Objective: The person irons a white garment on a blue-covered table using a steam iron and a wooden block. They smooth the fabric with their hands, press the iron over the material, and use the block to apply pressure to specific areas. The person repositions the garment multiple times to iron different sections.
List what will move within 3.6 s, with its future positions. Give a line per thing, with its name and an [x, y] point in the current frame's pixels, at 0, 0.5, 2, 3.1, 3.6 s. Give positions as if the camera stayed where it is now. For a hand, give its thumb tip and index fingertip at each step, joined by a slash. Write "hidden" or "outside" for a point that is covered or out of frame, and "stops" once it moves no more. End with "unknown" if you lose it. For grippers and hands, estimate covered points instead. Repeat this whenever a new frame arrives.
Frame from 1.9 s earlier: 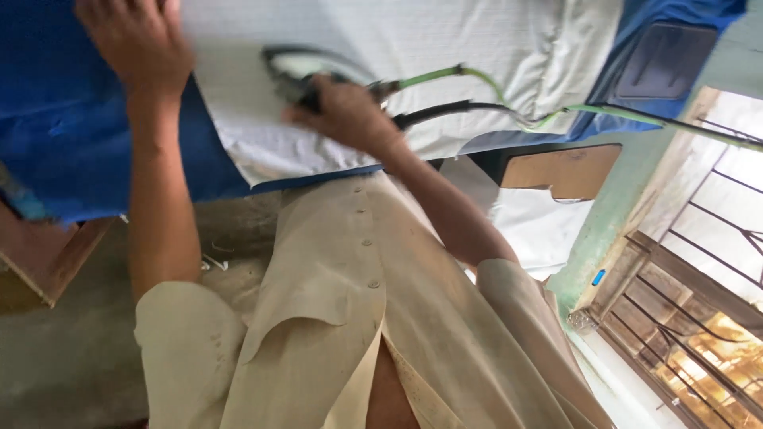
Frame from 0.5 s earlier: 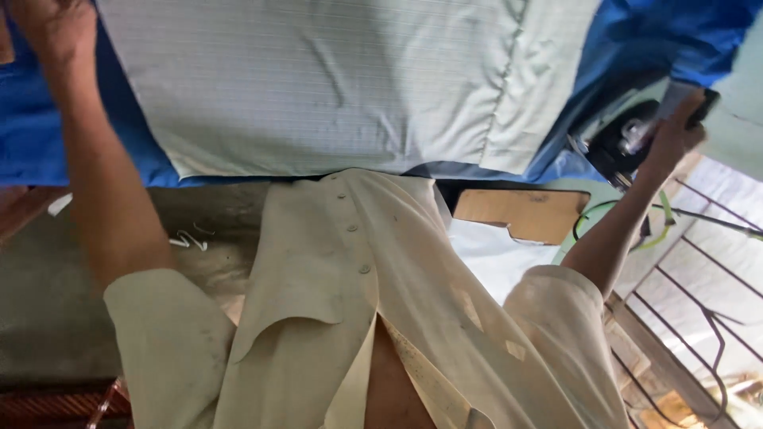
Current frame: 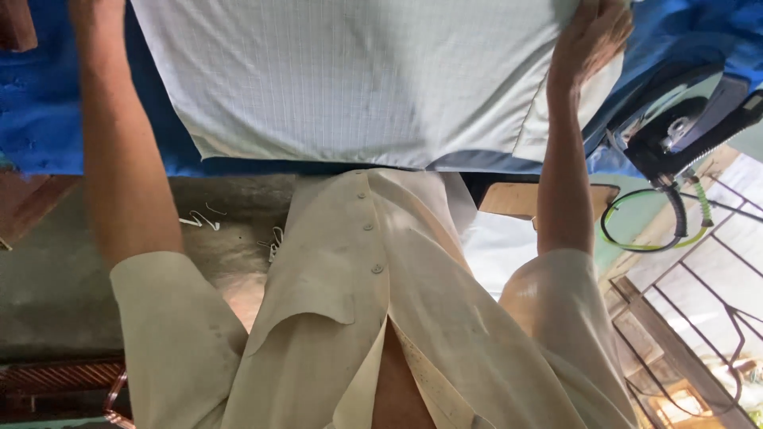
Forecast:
black and silver steam iron: [680, 122] [680, 122] [689, 129] [294, 150] [305, 137]
white garment panel: [364, 66] [391, 55] outside stops
right hand: outside/[600, 0] [503, 35]/[544, 11] [751, 101]/outside [330, 144]/[351, 106] [346, 150]/[376, 121]

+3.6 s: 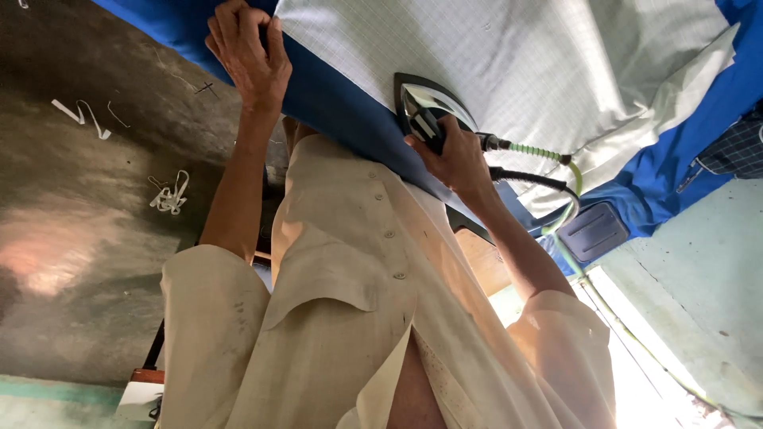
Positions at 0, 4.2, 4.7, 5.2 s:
black and silver steam iron: [434, 112] outside outside outside
left hand: [276, 19]/[267, 29] outside unknown
right hand: [408, 139]/[437, 130] outside outside outside

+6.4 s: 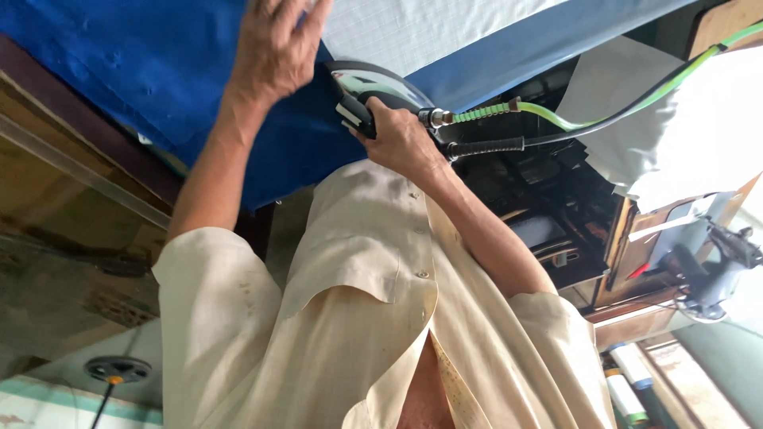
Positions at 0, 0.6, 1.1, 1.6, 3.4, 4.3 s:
black and silver steam iron: [376, 98] [395, 110] [426, 29] [345, 20] [437, 73] [447, 53]
left hand: [320, 18]/outside [327, 87]/[336, 57] [342, 122]/[356, 101] [355, 128]/[361, 103] unknown
right hand: [354, 134]/[369, 120] [383, 152]/[401, 143] [415, 78]/[438, 59] [302, 50]/[325, 38] [430, 130]/[429, 107] [457, 94]/[466, 42]

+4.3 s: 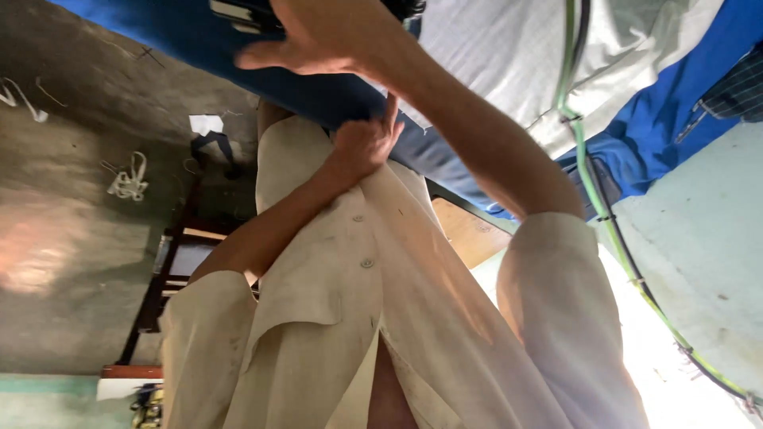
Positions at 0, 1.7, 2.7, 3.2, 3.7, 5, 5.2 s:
black and silver steam iron: [268, 14] [374, 96] [314, 34] [304, 27] [401, 81] [550, 230] [603, 225]
dark brown wooden block: hidden hidden hidden outside hidden [432, 110] [429, 110]
left hand: [401, 124]/[395, 93] [418, 168]/[430, 146] unknown
right hand: [245, 63]/[293, 29] [325, 111]/[370, 89] [257, 77]/[301, 56] [251, 82]/[300, 58] [349, 126]/[375, 108] [546, 205]/[525, 206] [601, 202]/[592, 214]

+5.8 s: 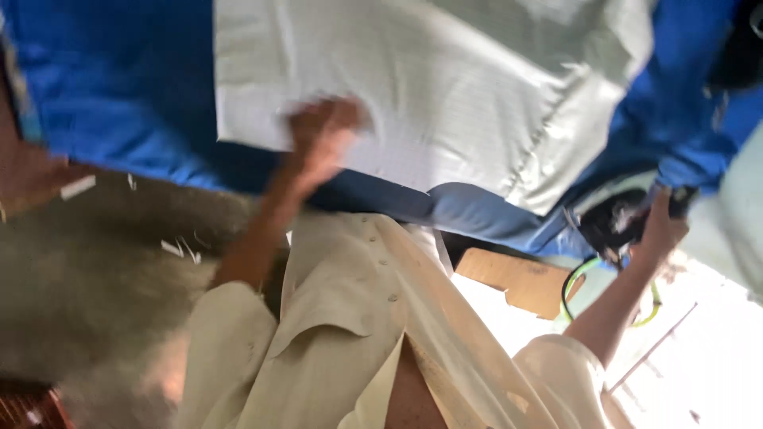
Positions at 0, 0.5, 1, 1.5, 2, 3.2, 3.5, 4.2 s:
white garment panel: [429, 77] [429, 77] [332, 87] [324, 145] [321, 145] [348, 121] [348, 120] [332, 116]
dark brown wooden block: [331, 116] outside outside outside outside outside outside hidden
left hand: [343, 128]/[354, 111] outside [117, 68]/[106, 65] [213, 187]/[203, 184] [225, 105]/[222, 79] [274, 28]/[269, 1] [279, 25]/[292, 1] [233, 104]/[230, 88]
right hand: [666, 189]/[667, 208] [407, 205]/[401, 200] [384, 176]/[378, 179] [427, 222]/[425, 232] [449, 161]/[454, 159] [430, 160]/[422, 145] [438, 167]/[431, 165] [470, 128]/[484, 115]

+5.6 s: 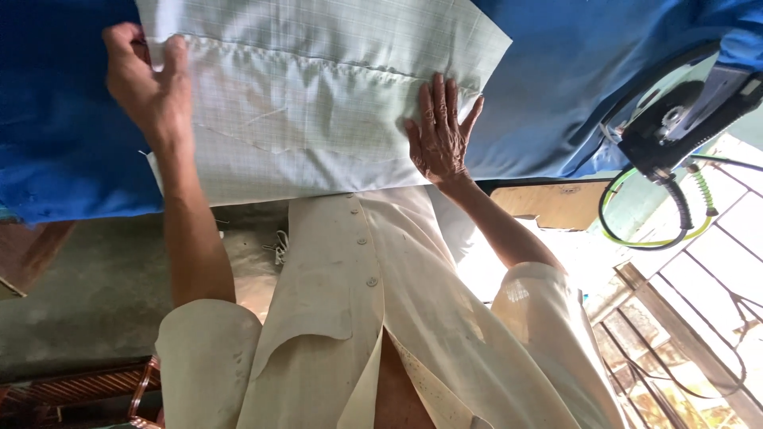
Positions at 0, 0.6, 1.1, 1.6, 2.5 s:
black and silver steam iron: [674, 117] [667, 121] [607, 125] [392, 103] [275, 55]
white garment panel: [316, 113] [321, 117] [315, 116] [285, 117] [244, 95]
left hand: [175, 39]/[148, 37] [149, 43]/[150, 60] [157, 26]/[151, 42] [148, 24]/[134, 12] [106, 4]/[112, 22]
right hand: [409, 119]/[425, 85] [709, 96]/[730, 109] [625, 122]/[631, 114] [366, 160]/[400, 131] [225, 122]/[265, 79]

